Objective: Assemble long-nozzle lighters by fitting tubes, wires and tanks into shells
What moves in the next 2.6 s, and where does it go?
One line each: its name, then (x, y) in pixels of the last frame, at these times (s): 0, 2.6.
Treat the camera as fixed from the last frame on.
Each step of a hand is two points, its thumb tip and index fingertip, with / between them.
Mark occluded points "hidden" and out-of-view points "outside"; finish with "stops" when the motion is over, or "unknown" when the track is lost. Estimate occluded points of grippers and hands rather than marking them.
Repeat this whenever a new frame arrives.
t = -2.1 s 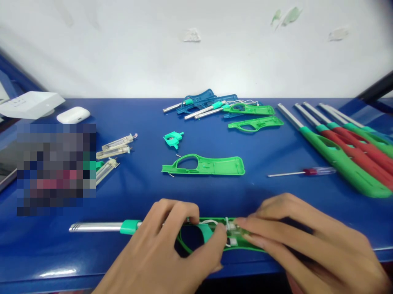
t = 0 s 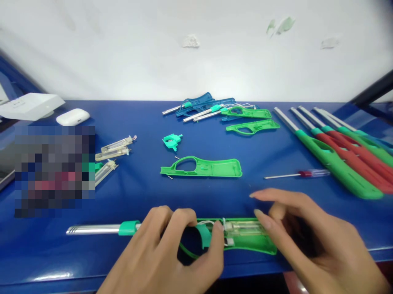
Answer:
left hand: (191, 232)/(217, 228) (201, 237)/(211, 216)
right hand: (260, 209)/(252, 197) (227, 182)/(207, 171)

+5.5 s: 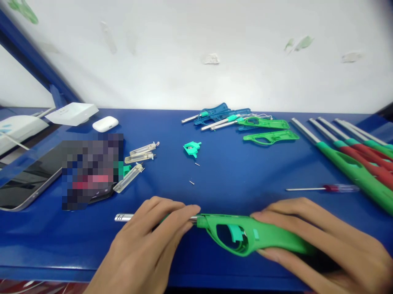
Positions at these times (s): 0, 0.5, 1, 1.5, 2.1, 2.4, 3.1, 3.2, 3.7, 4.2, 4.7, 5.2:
green lighter body with metal nozzle, wires and tank: (216, 231) (212, 231) (211, 232) (210, 231) (209, 229) (210, 228) (210, 229) (210, 229) (216, 230) (222, 232) stops
green lighter shell cover: (258, 235) (256, 234) (255, 235) (254, 235) (252, 233) (253, 231) (253, 232) (253, 233) (302, 208) (304, 198) (297, 205) outside
left hand: (190, 223)/(200, 214) (182, 233)/(205, 214) (177, 234)/(202, 217) (187, 238)/(202, 217) (185, 239)/(201, 217) (192, 242)/(203, 214) (195, 255)/(205, 218) (185, 259)/(200, 219) unknown
right hand: (263, 241)/(256, 217) (265, 241)/(256, 218) (262, 243)/(251, 220) (259, 241)/(248, 218) (260, 241)/(248, 216) (258, 244)/(246, 214) (261, 242)/(246, 213) (261, 243)/(246, 214) (305, 227)/(288, 203) (318, 224)/(294, 211) (314, 229)/(289, 209) (324, 212)/(361, 236)

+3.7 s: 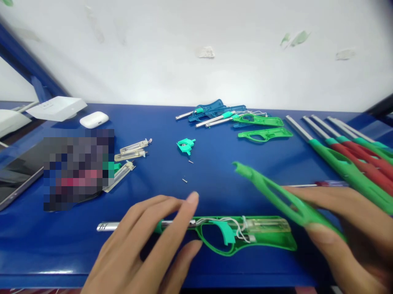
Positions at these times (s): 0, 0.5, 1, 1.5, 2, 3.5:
green lighter body with metal nozzle, wires and tank: (209, 229) (215, 230) (218, 230) (216, 230) stops
green lighter shell cover: (295, 205) (297, 196) (289, 203) outside (305, 205) (293, 211)
right hand: (296, 223)/(281, 200) (310, 221)/(287, 208) (305, 226)/(281, 207) (316, 209)/(351, 232) (270, 211)/(287, 216) (275, 215)/(292, 229)

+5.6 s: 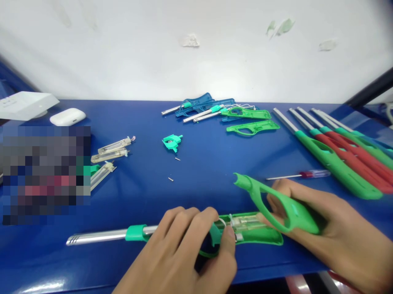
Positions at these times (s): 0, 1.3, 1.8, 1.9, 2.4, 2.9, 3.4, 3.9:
green lighter body with metal nozzle, wires and tank: (204, 232) (202, 232) (204, 233) (203, 234) (185, 237) (187, 235) stops
green lighter shell cover: hidden (262, 200) (281, 195) (273, 203) (253, 233) (236, 236) (227, 235) (226, 233)

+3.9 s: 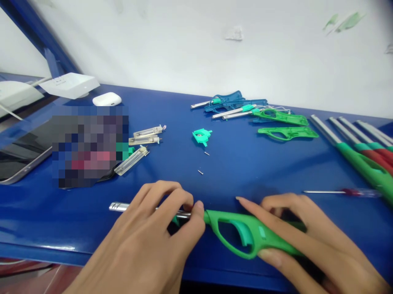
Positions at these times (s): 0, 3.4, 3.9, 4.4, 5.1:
green lighter body with metal nozzle, wires and tank: (215, 225) (246, 237) (246, 236) (241, 232) (227, 209)
green lighter shell cover: (261, 234) (276, 240) (276, 239) (272, 231) (261, 212)
right hand: (259, 242)/(239, 204) (273, 257)/(253, 217) (306, 246)/(265, 236) (267, 239)/(252, 204) (261, 217)/(248, 188)

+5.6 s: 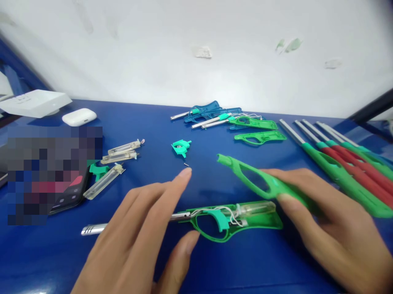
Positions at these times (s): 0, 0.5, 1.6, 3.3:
green lighter shell cover: (273, 185) (256, 180) stops
left hand: (182, 225)/(190, 174) (186, 230)/(217, 215) unknown
right hand: (272, 191)/(256, 177) (270, 213)/(251, 207) (269, 223)/(244, 198) (281, 233)/(253, 218)

